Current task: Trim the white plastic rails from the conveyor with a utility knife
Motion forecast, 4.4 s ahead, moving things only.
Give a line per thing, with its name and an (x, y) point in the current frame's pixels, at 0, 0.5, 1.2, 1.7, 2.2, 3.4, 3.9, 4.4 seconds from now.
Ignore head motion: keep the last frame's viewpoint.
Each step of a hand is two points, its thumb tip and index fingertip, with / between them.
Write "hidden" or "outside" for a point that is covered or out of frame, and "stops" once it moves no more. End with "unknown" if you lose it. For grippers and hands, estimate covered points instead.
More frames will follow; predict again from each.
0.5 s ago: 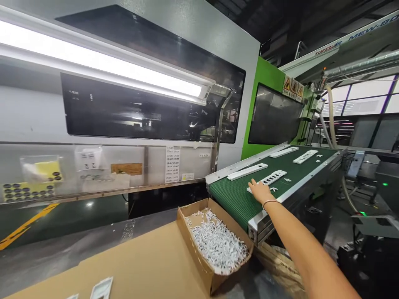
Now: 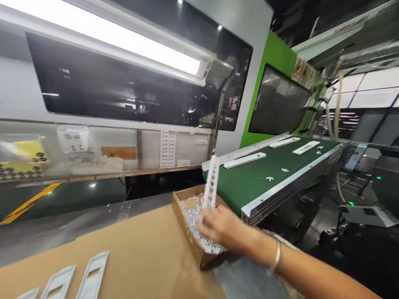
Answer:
white plastic rail with a row of slots: (210, 195) outside outside outside outside outside outside outside
cream and black utility knife: hidden outside outside outside outside (165, 283) (141, 277) (150, 264)
right hand: (208, 231)/(200, 224) outside outside outside outside outside outside outside/(142, 297)

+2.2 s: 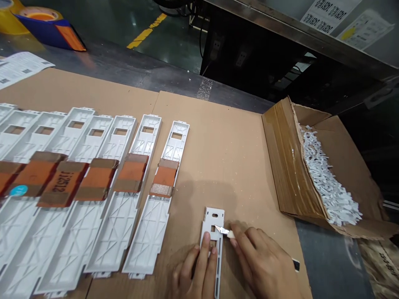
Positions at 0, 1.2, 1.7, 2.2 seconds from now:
cream and black utility knife: (251, 245) (253, 208) (226, 181) (254, 188)
left hand: (208, 267)/(216, 249) (209, 256)/(216, 248) unknown
right hand: (235, 240)/(231, 225) (236, 214)/(236, 217) (222, 206)/(227, 212) (232, 212)/(235, 212)

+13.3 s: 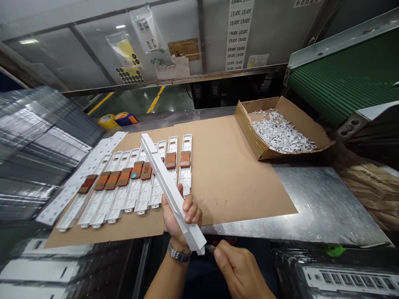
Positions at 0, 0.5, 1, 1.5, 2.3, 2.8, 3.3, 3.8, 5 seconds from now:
white plastic rail with square cutout: (173, 194) (174, 195) (176, 194) (172, 186) (162, 188) (157, 190) (195, 196) hidden (184, 183)
cream and black utility knife: (215, 251) (216, 250) (216, 252) (232, 247) (232, 231) (231, 229) (252, 220) (275, 223) (223, 238)
left hand: (166, 195)/(180, 186) (168, 195)/(182, 186) (169, 196)/(184, 186) (175, 192)/(187, 181) (189, 199)/(186, 194) (191, 199)/(185, 194) (202, 207)/(206, 198) unknown
right hand: (216, 249)/(224, 269) (216, 248)/(223, 269) (215, 249)/(225, 271) (232, 249)/(221, 249) (234, 240)/(232, 222) (234, 239)/(232, 220) (253, 226)/(250, 211) (261, 222)/(260, 220) (223, 239)/(224, 252)

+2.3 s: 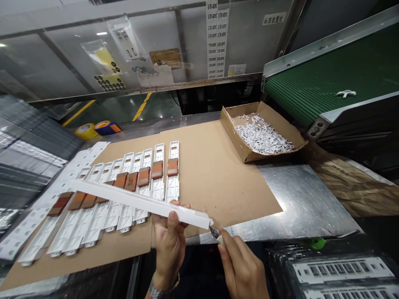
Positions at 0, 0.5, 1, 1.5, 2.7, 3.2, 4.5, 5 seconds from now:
white plastic rail with square cutout: (143, 202) (138, 204) (180, 206) hidden (168, 193) (169, 192) stops
cream and black utility knife: (219, 238) (219, 236) (239, 224) (259, 225) (211, 247) (209, 249) (210, 251) (210, 253)
left hand: (173, 210)/(171, 205) (174, 210)/(169, 205) (187, 217)/(192, 207) unknown
right hand: (222, 248)/(219, 229) (223, 247)/(219, 227) (240, 230)/(237, 215) (246, 226)/(246, 223) (210, 249)/(213, 262) (208, 249)/(210, 265) (208, 250)/(214, 267) (208, 252)/(214, 269)

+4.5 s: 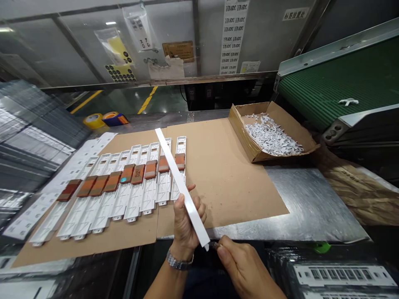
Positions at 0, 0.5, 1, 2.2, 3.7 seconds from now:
white plastic rail with square cutout: (183, 188) (182, 186) (183, 188) (161, 191) (163, 190)
cream and black utility knife: (218, 247) (218, 248) (219, 247) (230, 233) (239, 228)
left hand: (184, 192)/(194, 187) (185, 192)/(195, 187) (185, 192)/(195, 187) (201, 203)/(178, 193) (204, 202)/(176, 191)
right hand: (218, 246)/(222, 263) (217, 248)/(221, 265) (218, 247)/(221, 263) (232, 237)/(227, 229) (241, 232)/(234, 227)

